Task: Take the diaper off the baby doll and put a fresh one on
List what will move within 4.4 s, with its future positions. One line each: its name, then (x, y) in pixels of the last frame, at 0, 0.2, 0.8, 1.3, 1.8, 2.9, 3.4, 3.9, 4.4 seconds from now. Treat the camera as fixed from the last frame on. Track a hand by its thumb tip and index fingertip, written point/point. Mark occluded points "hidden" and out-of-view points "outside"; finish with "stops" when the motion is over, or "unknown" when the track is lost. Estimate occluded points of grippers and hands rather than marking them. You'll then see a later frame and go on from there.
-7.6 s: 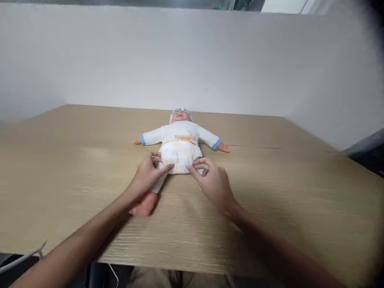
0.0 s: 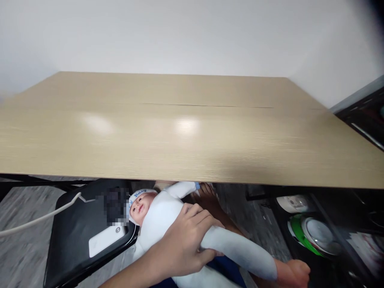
baby doll in white outfit: (171, 226) (170, 228) (165, 238) (166, 241) (167, 238) (197, 273) (197, 163) (190, 127) (188, 107)
left hand: (222, 255)/(225, 231) (220, 257)/(224, 232) (213, 268)/(222, 243) (221, 272)/(227, 245) (224, 278)/(230, 250) (147, 254)/(135, 219) (169, 149)/(167, 133) (168, 120)/(162, 116) (170, 104)/(165, 98)
right hand: (193, 195)/(191, 193) (193, 197)/(193, 187) (196, 204)/(193, 188) (192, 188)/(191, 179) (210, 194)/(205, 192) (239, 232)/(227, 210) (230, 146)/(232, 145) (215, 122)/(216, 118) (208, 105)/(210, 103)

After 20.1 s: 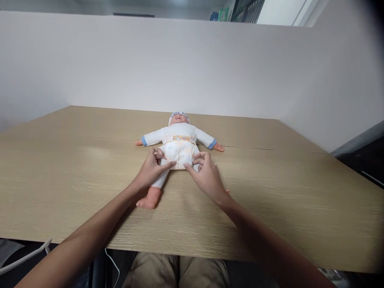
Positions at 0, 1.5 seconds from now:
left hand: (175, 161)/(163, 155) (159, 139)/(152, 134)
right hand: (186, 164)/(195, 158) (202, 142)/(206, 136)

